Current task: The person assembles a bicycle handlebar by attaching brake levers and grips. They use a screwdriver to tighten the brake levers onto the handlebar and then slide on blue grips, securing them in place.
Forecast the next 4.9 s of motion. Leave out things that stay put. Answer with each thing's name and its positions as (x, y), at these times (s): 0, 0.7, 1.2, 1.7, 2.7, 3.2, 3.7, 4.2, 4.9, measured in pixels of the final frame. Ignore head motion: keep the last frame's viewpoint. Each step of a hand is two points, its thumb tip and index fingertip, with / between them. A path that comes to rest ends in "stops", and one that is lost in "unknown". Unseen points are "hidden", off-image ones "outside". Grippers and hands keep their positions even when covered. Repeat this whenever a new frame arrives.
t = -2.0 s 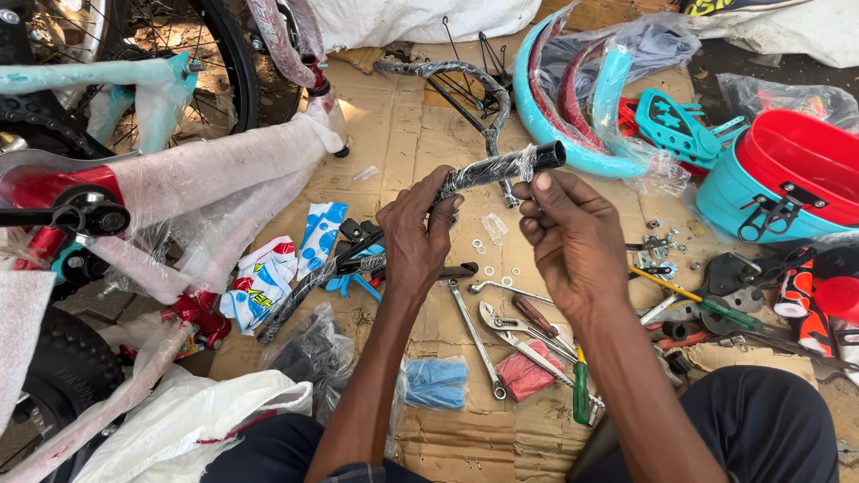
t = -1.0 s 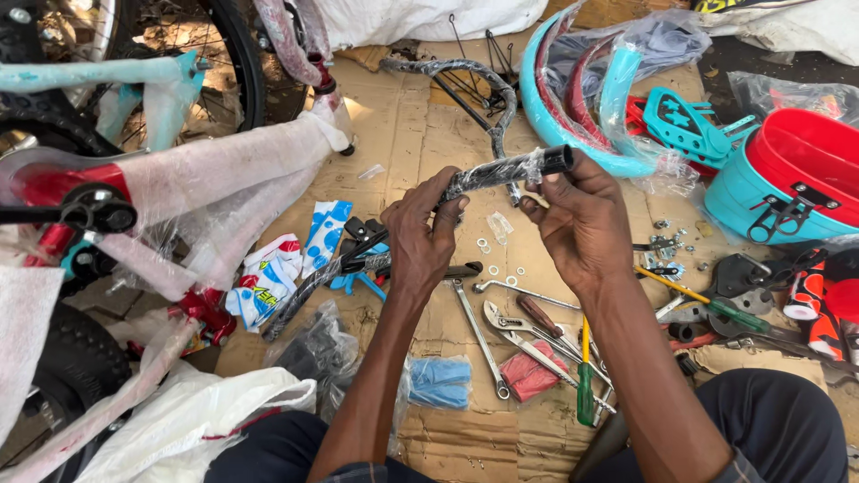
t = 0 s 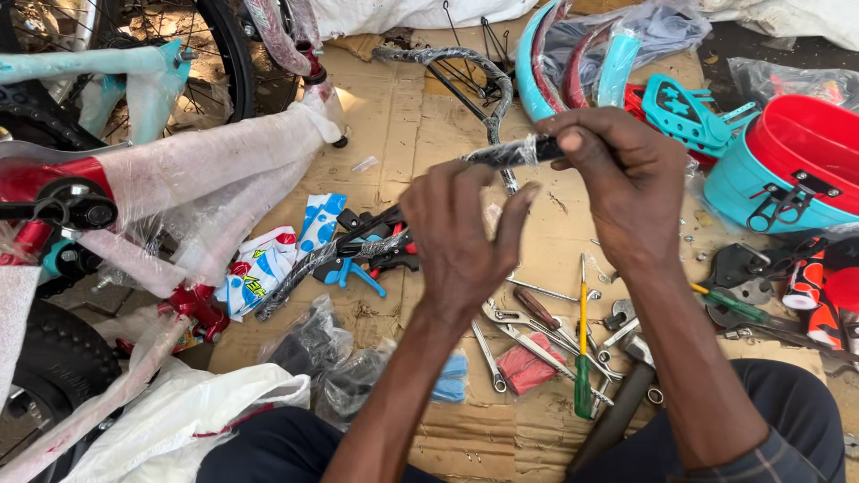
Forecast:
black plastic-wrapped handlebar: (416, 231) (443, 220) (434, 235) (430, 241) (432, 234) (421, 242) (428, 241) (421, 241) (446, 226)
left hand: (522, 191)/(487, 169) (420, 173)/(415, 194) (535, 159)/(522, 154) (514, 158)/(492, 167) (508, 163)/(505, 151) (489, 174)/(499, 152) (505, 174)/(513, 157) (493, 182)/(497, 152) (399, 205)/(418, 180)
right hand: (562, 133)/(553, 124) (562, 147)/(561, 131) (561, 161)/(564, 135) (557, 161)/(559, 138) (563, 169)/(567, 139) (535, 187)/(532, 184) (512, 186)/(510, 177) (546, 160)/(544, 130) (560, 154)/(561, 129)

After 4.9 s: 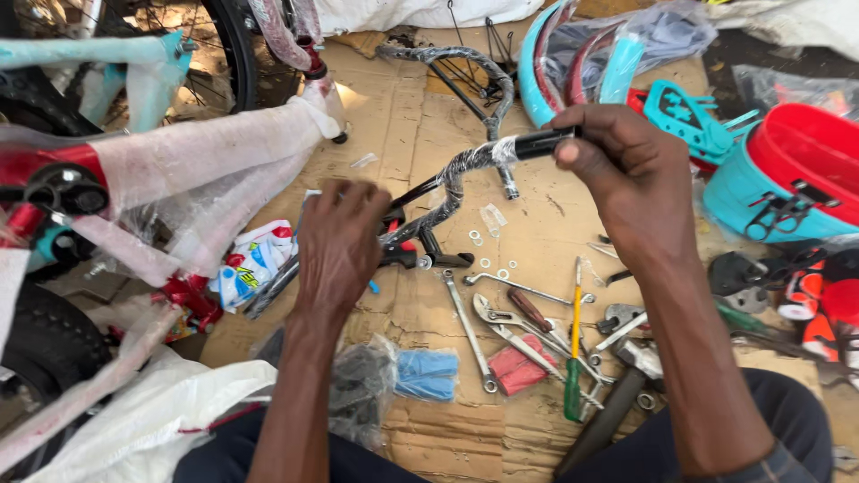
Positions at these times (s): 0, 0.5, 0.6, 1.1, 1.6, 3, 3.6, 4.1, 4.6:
black plastic-wrapped handlebar: (429, 217) (404, 216) (416, 215) (419, 206) (417, 213) (415, 237) (431, 237) (411, 233) (400, 232)
blue and black brake lever: (350, 262) (350, 262) (350, 262) (350, 262) (350, 262) (350, 262) (324, 234) (521, 176) (619, 100)
left hand: (385, 195)/(403, 171) (516, 156)/(500, 162) (502, 140)/(487, 158) (511, 204)/(494, 174) (506, 146)/(497, 145) (529, 213)/(512, 224) (550, 252)/(537, 217) (512, 189)/(490, 189) (493, 161)/(466, 185)
right hand: (545, 146)/(547, 121) (533, 167)/(536, 136) (535, 170)/(539, 140) (533, 176)/(538, 144) (525, 164)/(532, 139) (532, 131)/(520, 122) (352, 253)/(337, 227) (524, 191)/(522, 188) (615, 105)/(626, 76)

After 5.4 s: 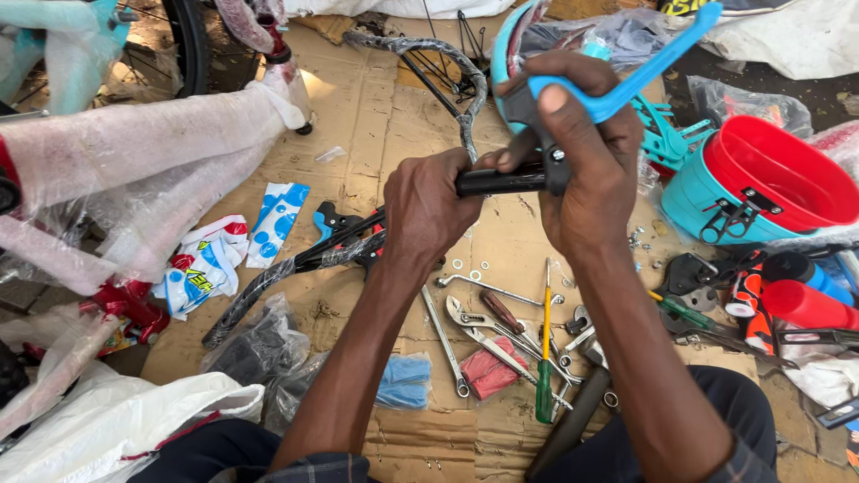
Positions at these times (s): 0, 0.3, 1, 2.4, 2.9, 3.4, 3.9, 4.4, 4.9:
black plastic-wrapped handlebar: (389, 235) (397, 237) (407, 218) (437, 229) stops
blue and black brake lever: (577, 105) (569, 131) (470, 131) (445, 68) stops
blue rubber grip: (405, 369) (405, 369) (405, 369) (525, 265) (484, 282) (483, 293) (504, 281) (508, 270) (488, 263)
blue rubber grip: (403, 394) (403, 394) (403, 394) (508, 298) (482, 294) (482, 304) (497, 290) (503, 290) (483, 287)
small clear plastic bag: (404, 381) (404, 381) (404, 381) (504, 262) (482, 250) (486, 266) (512, 258) (489, 256) (470, 255)
left hand: (483, 178)/(464, 185) (479, 186)/(472, 182) (462, 181)/(404, 126) (501, 265)/(474, 242) (485, 253)/(479, 258) (492, 267)/(484, 270) (499, 268)/(492, 271) (480, 254)/(479, 250) (460, 244)/(460, 240)
right hand: (558, 111)/(542, 84) (538, 147)/(527, 107) (452, 166)/(447, 107) (514, 284)/(506, 265) (494, 272)/(496, 257) (499, 269)/(489, 262) (514, 257)/(512, 259) (520, 240)/(515, 240) (509, 260)/(497, 255)

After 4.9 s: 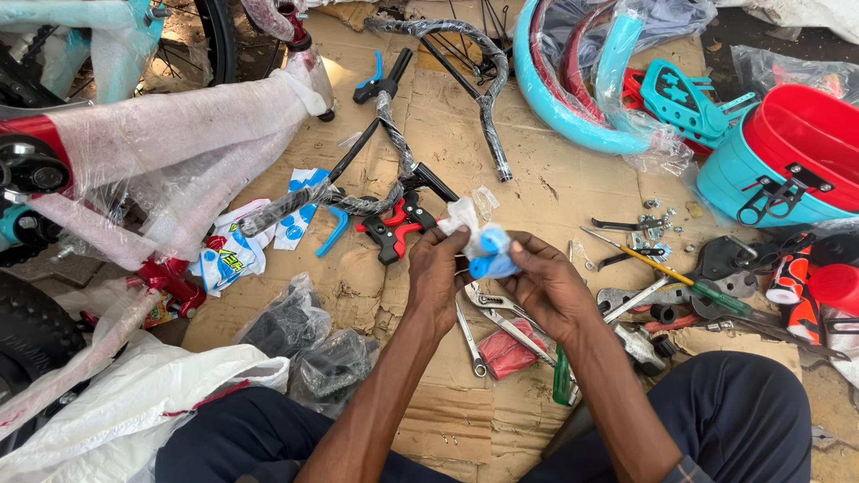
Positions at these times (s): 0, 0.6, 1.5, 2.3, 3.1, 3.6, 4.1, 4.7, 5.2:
black plastic-wrapped handlebar: (383, 181) (383, 181) (379, 185) (395, 173) (408, 169) (386, 203) (380, 206) (391, 208) (391, 206)
blue and black brake lever: (374, 83) (374, 83) (372, 79) (396, 16) (497, 84) (472, 114) (473, 98) (484, 110) (488, 108)
blue rubber grip: (494, 244) (496, 286) (468, 314) (516, 252) (666, 116) (598, 161) (581, 150) (566, 163) (545, 155)
blue rubber grip: (489, 267) (476, 310) (448, 332) stops
small clear plastic bag: (474, 235) (492, 267) (521, 432) hidden (535, 433) stops
left hand: (467, 226)/(469, 223) (490, 251)/(495, 248) (425, 184)/(441, 209) (416, 113)/(388, 115) (475, 156)/(471, 145) (464, 174)/(446, 173) (459, 160)/(450, 159) (474, 168)/(464, 149) (476, 162)/(467, 152)
right hand: (517, 242)/(505, 237) (506, 266)/(497, 257) (507, 375)/(491, 355) (526, 254)/(511, 237) (637, 147)/(637, 96) (587, 190)/(580, 135) (569, 147)/(604, 162) (550, 178)/(581, 168) (558, 190)/(572, 129)

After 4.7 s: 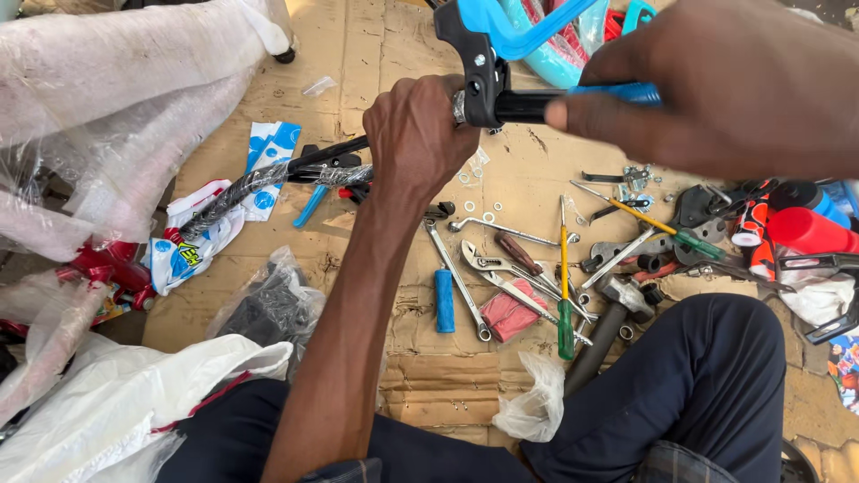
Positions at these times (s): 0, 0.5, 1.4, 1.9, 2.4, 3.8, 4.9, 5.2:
black plastic-wrapped handlebar: (376, 164) (379, 163) (378, 150) (367, 155) (373, 150) (522, 159) (454, 144) (425, 141)
blue and black brake lever: (494, 34) (505, 33) outside (502, 28) (505, 28) (355, 7) (319, 103) (281, 106)
blue rubber grip: (617, 102) (605, 89) (539, 55) (515, 86) (522, 86) outside (361, 62) (315, 64)
left hand: (473, 112)/(460, 88) (476, 104)/(464, 91) (499, 83)/outside (477, 95)/outside (490, 102)/outside (558, 85)/(526, 109) (493, 121)/(459, 122) (479, 110)/(444, 115)
right hand: (583, 122)/(613, 109) (598, 136)/(621, 57) (491, 102)/(517, 72) (497, 126)/(528, 77) (497, 124)/(518, 102) (705, 170)/(681, 124) (681, 70)/(660, 31) (644, 27)/(622, 16)

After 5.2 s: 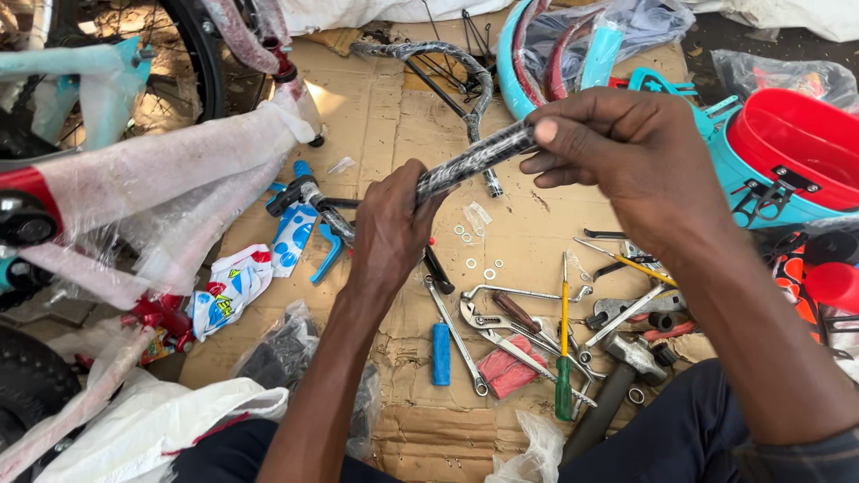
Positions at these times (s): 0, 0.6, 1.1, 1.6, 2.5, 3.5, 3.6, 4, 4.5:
blue and black brake lever: (286, 196) (277, 199) (279, 197) (277, 194) (268, 200) (274, 196) (273, 195) (272, 201) (259, 204)
blue rubber grip: (302, 170) (295, 173) (294, 172) (293, 168) (281, 174) (287, 172) (287, 173) (286, 177) (268, 180)
left hand: (448, 187)/(419, 192) (446, 182)/(417, 186) (453, 186)/(422, 194) (448, 188)/(423, 191) (447, 185)/(425, 183) (452, 180)/(428, 179) stops
right hand: (544, 130)/(532, 121) (545, 149)/(540, 139) (531, 128)/(517, 136) (511, 105)/(510, 122) (493, 147)/(489, 133) (539, 136)/(548, 125) (543, 132)/(550, 122) (522, 154)/(524, 137) (551, 119)/(571, 119)

